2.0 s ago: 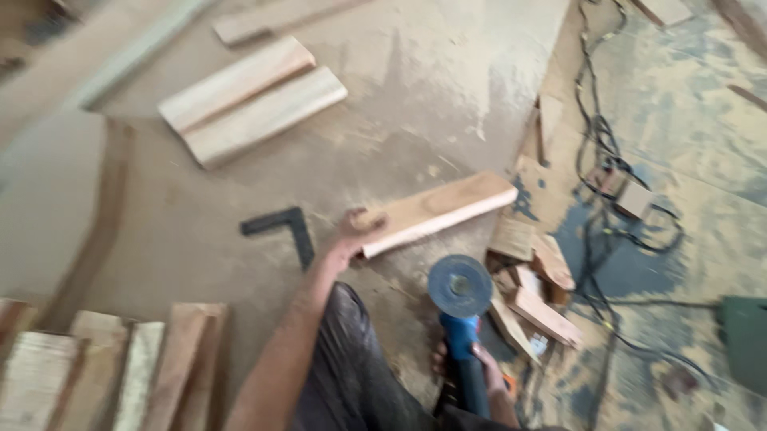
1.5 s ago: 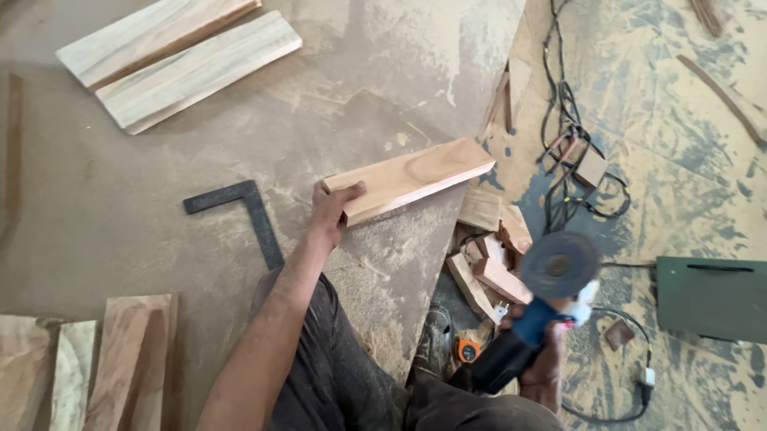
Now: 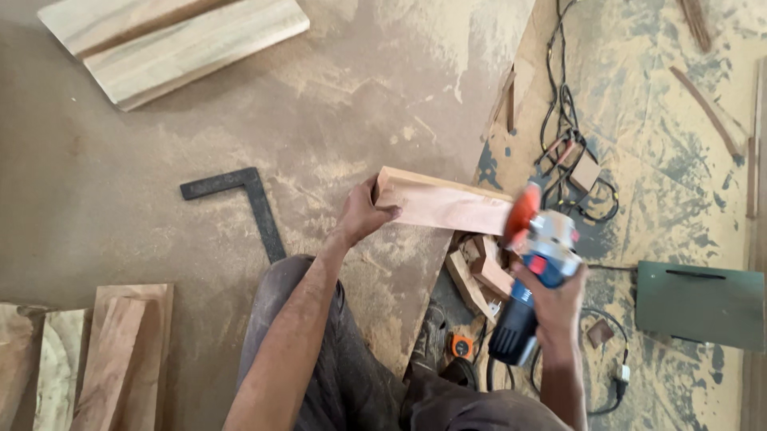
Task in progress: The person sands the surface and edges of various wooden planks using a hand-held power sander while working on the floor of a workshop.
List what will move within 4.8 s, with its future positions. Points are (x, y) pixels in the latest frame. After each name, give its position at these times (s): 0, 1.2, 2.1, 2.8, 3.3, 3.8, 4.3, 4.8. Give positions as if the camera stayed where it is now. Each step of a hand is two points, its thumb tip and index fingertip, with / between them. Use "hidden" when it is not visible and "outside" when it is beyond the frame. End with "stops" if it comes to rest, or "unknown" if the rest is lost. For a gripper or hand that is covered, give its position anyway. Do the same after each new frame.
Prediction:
blue hand-held power sander with orange disc: (536, 266) (577, 258) (441, 253) (574, 264) (565, 285) (528, 260) (440, 210) (561, 217)
light pinkish wooden plank with oval grain: (449, 204) (455, 203) (451, 206) (449, 210) (451, 183) (436, 186) (462, 186) (448, 189)
left hand: (399, 212)/(386, 176) (405, 214)/(392, 177) (392, 192)/(390, 193) (394, 196)/(389, 195) (382, 178)/(385, 177) (398, 202)/(383, 181) (403, 212)/(397, 181) (398, 212)/(388, 182)
right hand: (517, 267)/(562, 252) (559, 255)/(581, 245) (426, 277)/(465, 226) (554, 265)/(602, 254) (548, 286)/(576, 271) (505, 266)/(543, 248) (428, 229)/(465, 176) (546, 229)/(586, 211)

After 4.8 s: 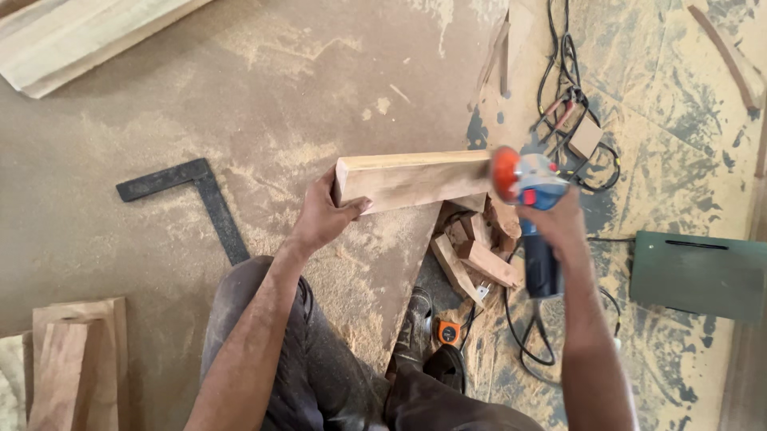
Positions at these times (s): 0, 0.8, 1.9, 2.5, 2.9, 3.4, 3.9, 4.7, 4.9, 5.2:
blue hand-held power sander with orange disc: (536, 201) (464, 256) (574, 260) (549, 299) (548, 299) (548, 301) (549, 305) (515, 280) (521, 287) (486, 282)
light pinkish wooden plank with oval grain: (419, 180) (416, 190) (419, 198) (398, 171) (408, 165) (397, 141) (430, 147) (416, 138) (417, 138) (411, 135)
left hand: (366, 207)/(354, 172) (351, 178)/(339, 173) (348, 182)/(339, 178) (369, 223)/(332, 186) (389, 229)/(352, 172) (368, 168)/(400, 178) (426, 175)/(441, 183) (428, 175)/(449, 179) stops
right hand: (520, 214)/(560, 193) (442, 279)/(494, 227) (556, 258)/(577, 244) (531, 298)/(563, 281) (528, 300)/(563, 284) (526, 300)/(563, 286) (519, 313)/(587, 286) (491, 291)/(552, 268) (493, 297)/(554, 275) (463, 294)/(524, 261)

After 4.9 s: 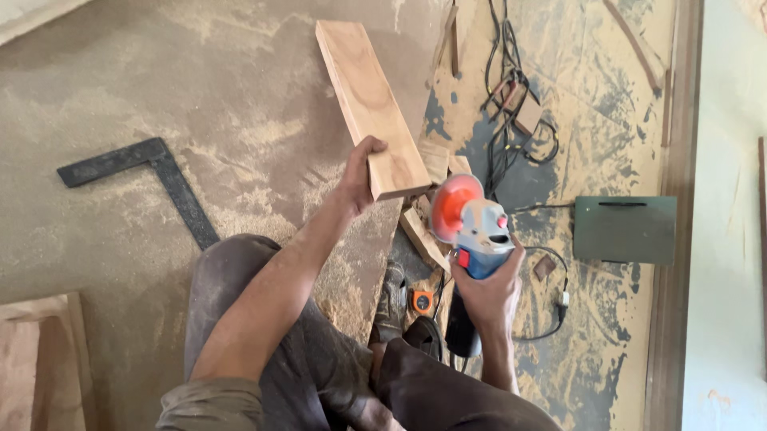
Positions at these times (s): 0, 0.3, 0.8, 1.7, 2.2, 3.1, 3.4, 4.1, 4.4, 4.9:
blue hand-held power sander with orange disc: (477, 248) (447, 245) (442, 243) (425, 242) (469, 228) (433, 242) (451, 237) (478, 247) (472, 244) (420, 227)
light pinkish wooden plank with oval grain: (373, 109) (367, 105) (364, 106) (358, 105) (355, 103) (352, 105) (353, 102) (355, 103) (344, 100) (325, 91)
left hand: (382, 143)/(399, 147) (382, 141)/(400, 146) (380, 143)/(398, 146) (373, 140)/(396, 144) (370, 137)/(391, 143) (367, 137)/(387, 141) (364, 137)/(387, 139) (368, 131)/(377, 141) (337, 145)/(346, 172) (316, 129)/(340, 133)
right hand: (453, 259)/(505, 234) (427, 258)/(480, 222) (422, 259)/(474, 225) (406, 263)/(456, 219) (446, 245)/(500, 220) (416, 264)/(468, 225) (430, 255)/(482, 227) (456, 254)/(500, 244) (446, 253)/(492, 239) (398, 246)/(447, 204)

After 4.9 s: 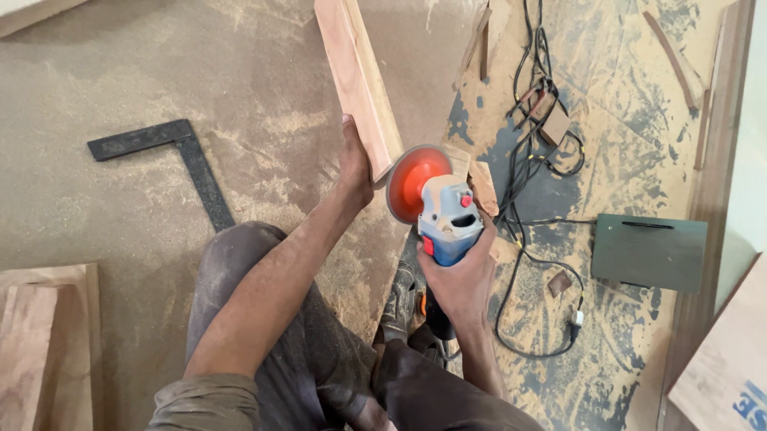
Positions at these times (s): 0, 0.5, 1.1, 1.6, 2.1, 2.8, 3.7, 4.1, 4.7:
blue hand-held power sander with orange disc: (445, 227) (460, 227) (453, 224) (448, 222) (450, 220) (473, 239) (424, 225) (440, 215) (436, 222)
left hand: (346, 119)/(368, 125) (348, 116)/(375, 121) (350, 117)/(378, 124) (350, 117)/(378, 123) (348, 115)/(378, 119) (340, 118)/(388, 128) (339, 97)/(382, 107) (347, 101)/(378, 111) (350, 101)/(382, 111)
right hand: (420, 244)/(475, 207) (433, 240)/(485, 217) (428, 240)/(481, 214) (423, 239)/(477, 215) (425, 237)/(479, 212) (446, 247)/(492, 236) (403, 241)/(454, 201) (420, 232)/(476, 199) (415, 235)/(469, 202)

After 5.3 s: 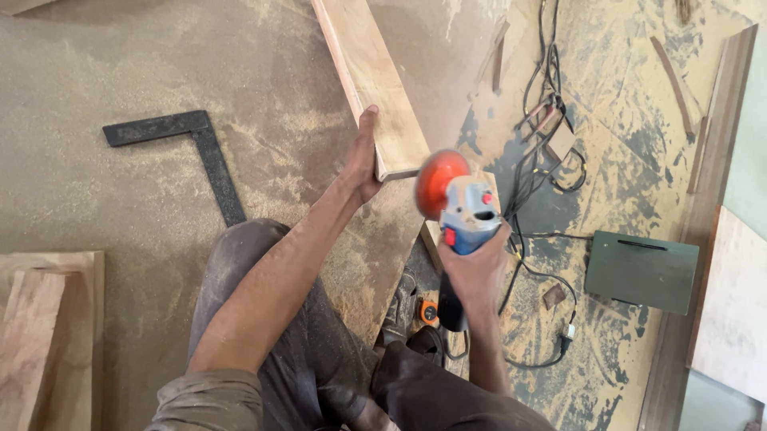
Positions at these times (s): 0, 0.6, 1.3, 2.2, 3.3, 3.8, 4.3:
blue hand-held power sander with orange disc: (463, 223) (453, 235) (479, 234) (497, 237) (440, 216) (427, 217) (439, 221)
left hand: (372, 109)/(394, 123) (376, 111)/(399, 122) (369, 106)/(395, 118) (375, 131)/(375, 146) (345, 106)/(371, 113) stops
right hand: (442, 238)/(494, 215) (431, 248)/(484, 220) (455, 242)/(503, 225) (473, 246)/(518, 237) (416, 232)/(475, 201) (406, 233)/(464, 198) (414, 238)/(472, 207)

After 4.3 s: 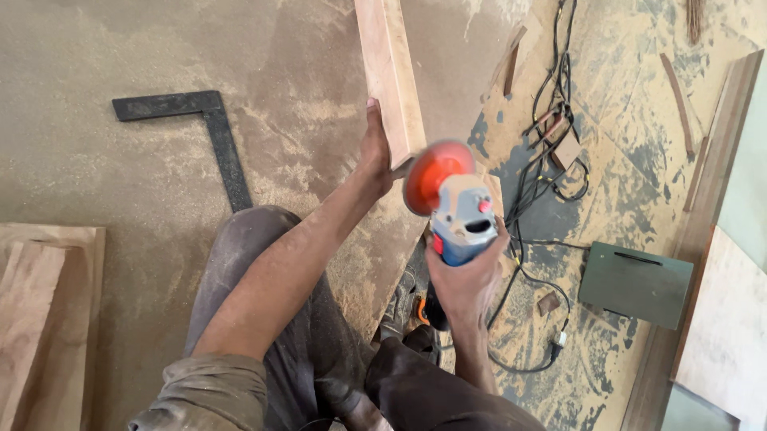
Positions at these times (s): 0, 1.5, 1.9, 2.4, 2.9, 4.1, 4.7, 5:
blue hand-held power sander with orange disc: (458, 225) (507, 261) (506, 257) (512, 264) (511, 247) (524, 272) (514, 251) (485, 220)
light pinkish wooden plank with oval grain: (391, 65) (335, 61) (321, 41) (260, 41) outside outside stops
wooden plank with brown and greenish streaks: hidden hidden hidden outside outside (373, 140) (434, 153) (425, 152)
left hand: (370, 101)/(396, 111) (262, 133)/(294, 125) (308, 114)/(303, 117) (170, 88)/(172, 104) outside (352, 188)/(341, 102) (356, 177)/(366, 108) (365, 160)/(356, 114)
right hand: (432, 241)/(493, 213) (487, 256)/(529, 251) (487, 252)/(527, 247) (488, 242)/(530, 236) (479, 230)/(527, 217) (505, 269)/(545, 265) (492, 257)/(535, 241) (459, 229)/(515, 204)

